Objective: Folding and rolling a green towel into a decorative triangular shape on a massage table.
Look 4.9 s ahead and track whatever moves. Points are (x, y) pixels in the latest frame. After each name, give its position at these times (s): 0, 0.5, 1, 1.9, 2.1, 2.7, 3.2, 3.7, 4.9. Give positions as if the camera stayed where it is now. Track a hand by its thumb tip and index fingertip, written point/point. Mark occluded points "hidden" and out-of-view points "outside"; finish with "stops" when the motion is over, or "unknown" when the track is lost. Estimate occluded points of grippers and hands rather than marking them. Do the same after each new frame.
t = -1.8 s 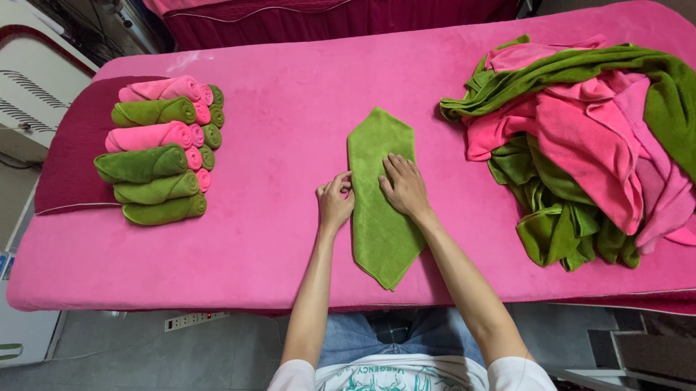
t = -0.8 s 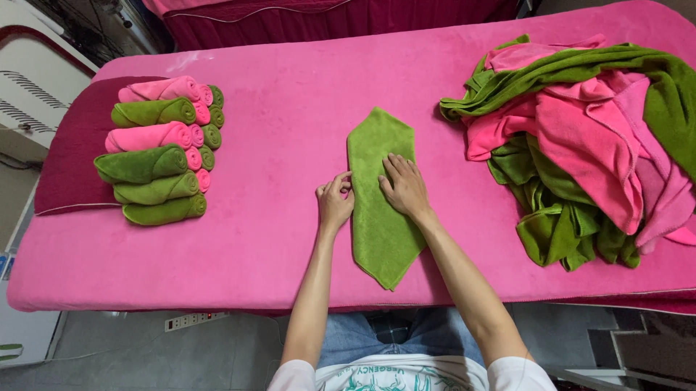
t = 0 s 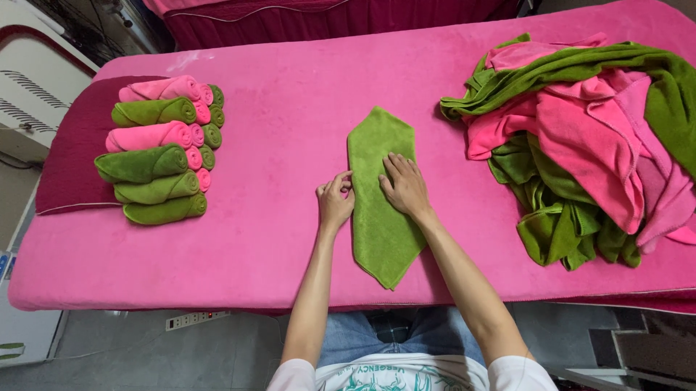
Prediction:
left hand: (352, 192)/(353, 172) (353, 191)/(353, 172) (353, 191)/(353, 171) (381, 166)/(385, 151) (383, 168)/(380, 153) (384, 162)/(376, 146) (387, 156)/(379, 139) (385, 153)/(381, 135) (382, 128)/(379, 116)

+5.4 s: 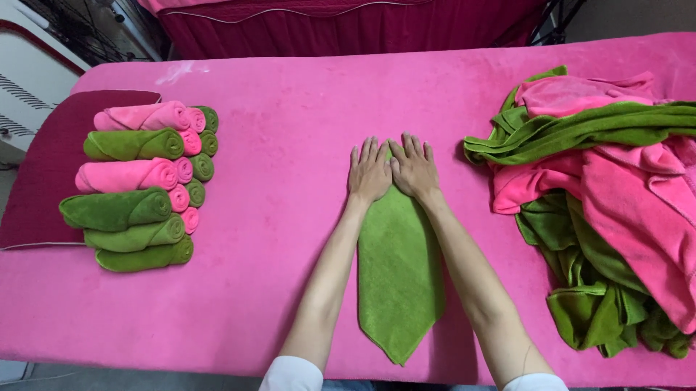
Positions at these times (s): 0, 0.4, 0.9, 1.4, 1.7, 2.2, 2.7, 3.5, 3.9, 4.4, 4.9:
left hand: (389, 164)/(387, 143) (392, 195)/(388, 173) (393, 200)/(391, 180) (397, 234)/(395, 211) (399, 249)/(397, 225) (402, 275)/(399, 248) (408, 291)/(403, 261) (405, 341)/(405, 310) (395, 339)/(404, 318) (405, 378)/(406, 321) outside/(412, 329)
right hand: (390, 159)/(389, 142) (394, 191)/(396, 173) (396, 198)/(399, 179) (403, 236)/(409, 212) (408, 250)/(414, 225) (412, 270)/(419, 241) (413, 291)/(424, 259) (433, 319)/(428, 293) (439, 343)/(425, 314) (429, 340)/(420, 328) (427, 343)/(419, 336)

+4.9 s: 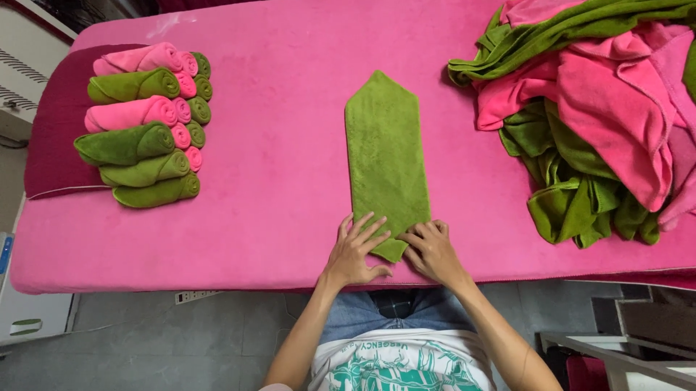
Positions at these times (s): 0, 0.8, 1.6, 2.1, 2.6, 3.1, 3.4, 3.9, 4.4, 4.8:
green towel: (387, 169) (388, 167) (388, 167) (388, 166) (388, 163) (388, 164) (387, 162) (386, 158) (387, 156) (385, 152)
left hand: (396, 279)/(392, 233) (386, 247)/(377, 245) (378, 249)/(385, 248) (383, 247)/(384, 246) (374, 238)/(380, 236) (382, 242)/(382, 233) (379, 235)/(382, 234) (380, 232)/(385, 231) (380, 226)/(384, 220) (374, 214)/(379, 210)
right hand: (406, 245)/(399, 240) (398, 244)/(407, 244) (404, 248)/(398, 243) (400, 246)/(400, 245) (406, 241)/(397, 239) (398, 240)/(394, 235) (401, 233)/(399, 235) (397, 235)/(389, 231) (395, 228)/(389, 220) (394, 213)/(392, 210)

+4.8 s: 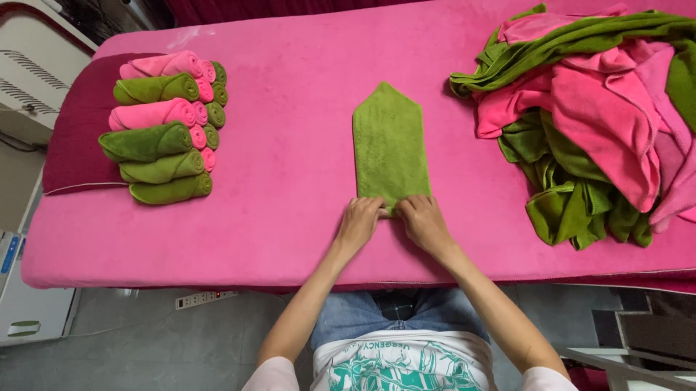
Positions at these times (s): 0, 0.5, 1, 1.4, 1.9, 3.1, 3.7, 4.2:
green towel: (390, 155) (391, 153) (391, 149) (391, 151) (388, 144) (383, 140) stops
left hand: (381, 212)/(386, 208) (386, 211)/(389, 204) (384, 199)/(386, 199) (384, 204)/(384, 196) (381, 185)/(382, 179) (377, 166)/(374, 163) (374, 174)/(367, 173) (369, 167)/(370, 158)
right hand: (400, 211)/(398, 208) (403, 212)/(395, 201) (405, 204)/(397, 199) (407, 202)/(398, 196) (404, 184)/(401, 181) (405, 171)/(401, 167) (397, 178)/(392, 170) (399, 159)/(395, 159)

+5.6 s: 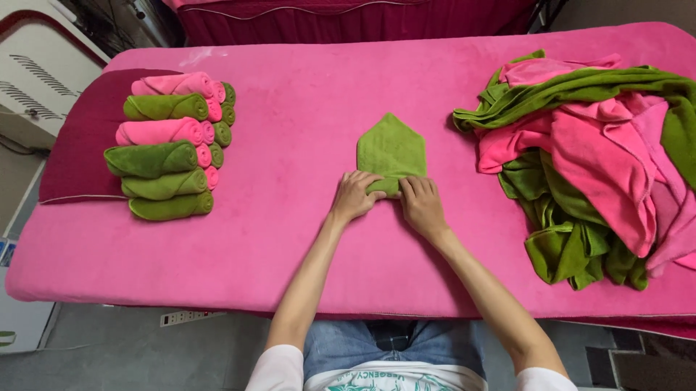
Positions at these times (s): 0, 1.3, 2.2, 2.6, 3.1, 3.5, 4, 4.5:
green towel: (390, 161) (392, 157) (391, 151) (391, 151) (391, 148) (391, 146) (391, 141) (392, 136)
left hand: (385, 195)/(384, 179) (385, 181)/(378, 168) (376, 180)/(372, 156) (375, 173)/(375, 156) (371, 159)/(371, 149) (373, 160)/(372, 143) (374, 134)/(371, 137) (353, 125)/(354, 127)
right hand: (398, 190)/(400, 179) (398, 162)/(407, 165) (388, 155)/(399, 163) (388, 152)/(398, 163) (382, 165)/(387, 147) (381, 156)/(388, 145) (383, 136)/(392, 139) (386, 118)/(393, 112)

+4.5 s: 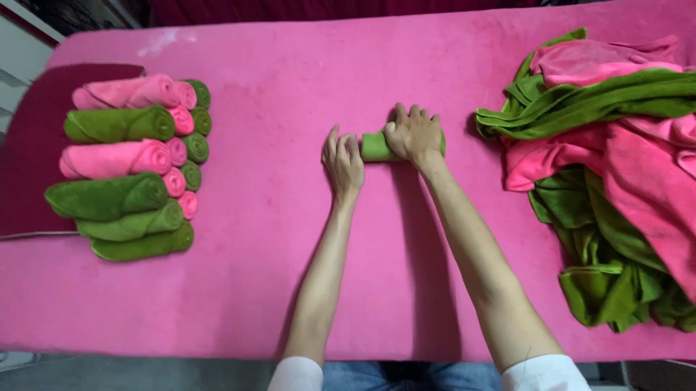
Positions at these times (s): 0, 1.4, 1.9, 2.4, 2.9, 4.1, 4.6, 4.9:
green towel: (398, 147) (418, 202) (428, 259) (427, 258) (430, 264) (418, 253) stops
left hand: (352, 138)/(353, 137) (404, 218)/(415, 190) (415, 270)/(433, 255) (418, 262)/(424, 259) (423, 254)/(423, 251) (407, 262)/(408, 262) (413, 268)/(412, 268) (412, 267)/(410, 265)
right hand: (391, 125)/(398, 115) (447, 184)/(453, 171) (464, 251)/(472, 236) (460, 245)/(463, 227) (463, 251)/(463, 234) (420, 266)/(429, 256) (421, 267)/(426, 256) (423, 264)/(424, 252)

